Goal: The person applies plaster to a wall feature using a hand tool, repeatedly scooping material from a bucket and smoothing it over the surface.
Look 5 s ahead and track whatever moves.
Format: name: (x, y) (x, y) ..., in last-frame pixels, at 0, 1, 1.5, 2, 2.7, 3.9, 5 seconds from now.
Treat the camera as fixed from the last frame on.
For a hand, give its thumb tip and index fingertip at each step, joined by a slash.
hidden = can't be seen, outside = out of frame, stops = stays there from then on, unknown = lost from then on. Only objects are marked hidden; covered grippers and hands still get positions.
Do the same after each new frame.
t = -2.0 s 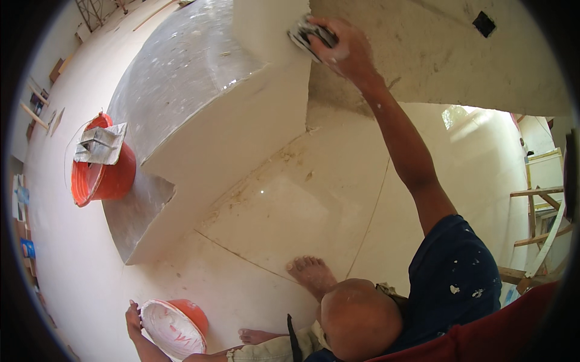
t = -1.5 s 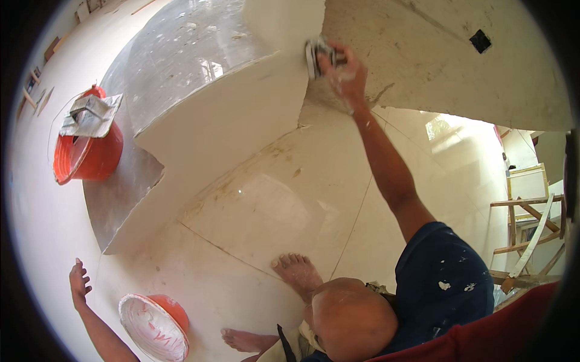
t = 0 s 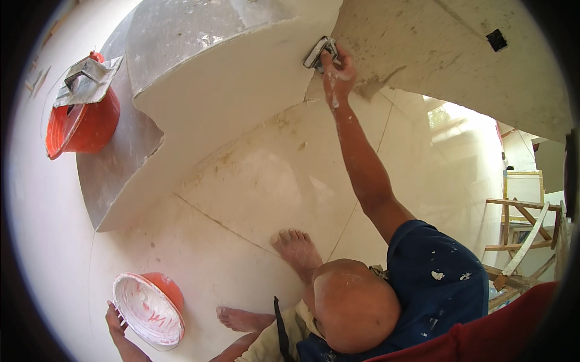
small plastering trowel: (322, 54) (325, 95) (182, 208) (102, 226) (143, 303) (172, 298) (163, 313)
orange bucket coated with white plaster: (150, 310) (150, 310) (150, 310) (150, 310) (150, 310) (141, 303) (132, 312)
left hand: (109, 298)/(112, 300) (112, 292)/(115, 293) (106, 290)/(104, 292) (95, 271)/(91, 271) (111, 310)/(121, 300) (132, 327)/(138, 315) (141, 343)/(138, 330)
right hand: (324, 55)/(333, 52) (330, 89)/(322, 88) (197, 207)/(179, 202) (119, 226)/(109, 232) (134, 303)/(130, 289) (158, 293)/(163, 290) (154, 308)/(160, 309)

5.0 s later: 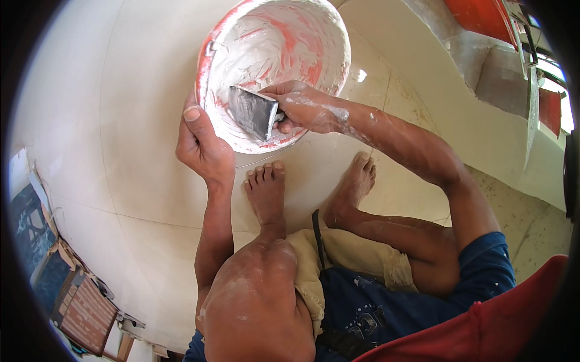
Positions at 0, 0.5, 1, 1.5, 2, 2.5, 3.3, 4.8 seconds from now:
small plastering trowel: (254, 112) (382, 40) (372, 14) (365, 19) (363, 13) (358, 17) (347, 14) hidden
orange bucket coated with white plaster: (274, 72) (139, 90) stops
left hand: (187, 108)/(199, 85) (109, 148)/(110, 147) (108, 140)/(109, 138) stops
right hand: (259, 97)/(249, 103) (385, 54)/(384, 30) (376, 32)/(370, 14) (373, 33)/(369, 15) (370, 32)/(365, 16) (365, 33)/(359, 18) (357, 33)/(348, 22) (363, 47)/(361, 44)

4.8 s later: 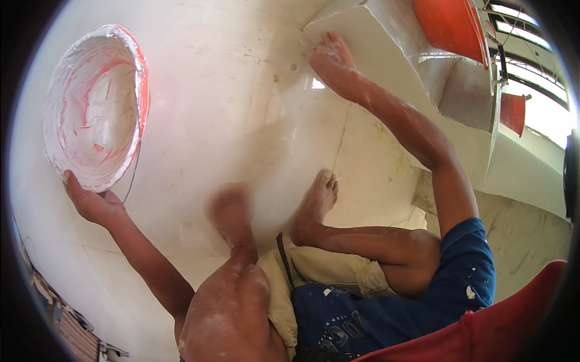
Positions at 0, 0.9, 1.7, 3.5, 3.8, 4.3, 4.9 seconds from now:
small plastering trowel: hidden hidden (322, 19) hidden (374, 51) (377, 44) (401, 116)
right hand: (324, 63)/(322, 61) (311, 49)/(306, 43) (327, 41)/(321, 32) (371, 47)/(364, 32) (379, 72)/(368, 60) (387, 65)/(374, 48) (405, 130)/(402, 123)

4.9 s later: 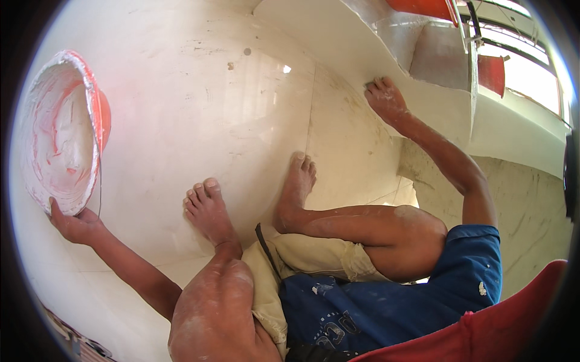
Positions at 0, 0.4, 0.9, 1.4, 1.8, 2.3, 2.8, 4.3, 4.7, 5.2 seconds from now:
small plastering trowel: (371, 85) (358, 66) (335, 34) (325, 21) (318, 6) (387, 85) (397, 100) (461, 115) (433, 105) (450, 104)
orange bucket coated with white plaster: (63, 134) (64, 136) (64, 140) (59, 145) (61, 141) (69, 136) (66, 132) (268, 131) stops
right hand: (377, 100)/(373, 93) (310, 5)/outside (345, 56)/(336, 45) (340, 44)/(320, 33) (336, 22)/(314, 10) (393, 103)/(386, 94) (399, 114)/(395, 106) (447, 114)/(466, 123) (422, 114)/(437, 111) (437, 110)/(456, 111)

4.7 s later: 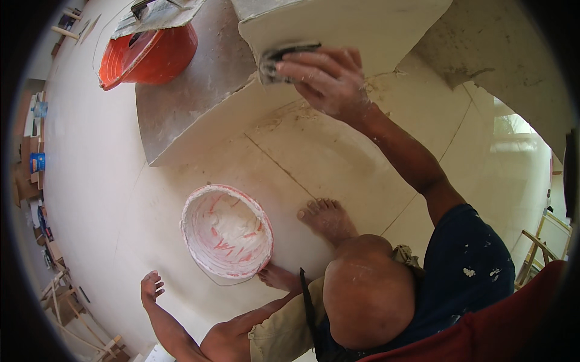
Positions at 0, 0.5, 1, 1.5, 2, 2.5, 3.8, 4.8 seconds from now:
small plastering trowel: (285, 63) (269, 49) (346, 5) (297, 34) (372, 14) (274, 89) (205, 127) (180, 137)
left hand: (155, 272)/(155, 272) (154, 265)/(153, 265) (157, 262)/(157, 261) (156, 265)/(156, 264) (160, 270)/(161, 271) (160, 269)/(161, 269) (169, 273)/(170, 273) (168, 276)/(169, 276)
right hand: (303, 76)/(286, 68) (286, 65)/(269, 52) (341, 17)/outside (301, 51)/(307, 27) (369, 21)/(388, 8) (290, 99)/(272, 91) (206, 132)/(206, 111) (178, 141)/(175, 124)

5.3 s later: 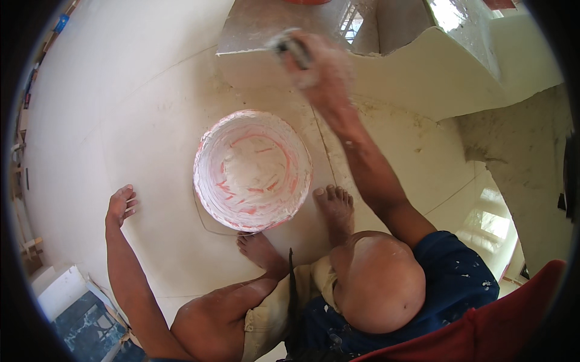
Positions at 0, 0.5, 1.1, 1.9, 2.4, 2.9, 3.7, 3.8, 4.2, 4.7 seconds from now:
small plastering trowel: (290, 49) (325, 43) (247, 2) hidden hidden hidden hidden hidden (363, 79) (318, 61)
left hand: (130, 188)/(131, 188) (133, 181)/(133, 182) (135, 185)/(135, 186) (143, 177)/(144, 179) (144, 165)/(145, 166) (141, 169)/(142, 170) (142, 165)/(142, 167) (141, 163)/(141, 164) (140, 166)/(141, 167) (132, 176)/(132, 176)
right hand: (289, 56)/(291, 37) (329, 49)/(333, 33) (256, 14)/outside outside outside outside outside unknown

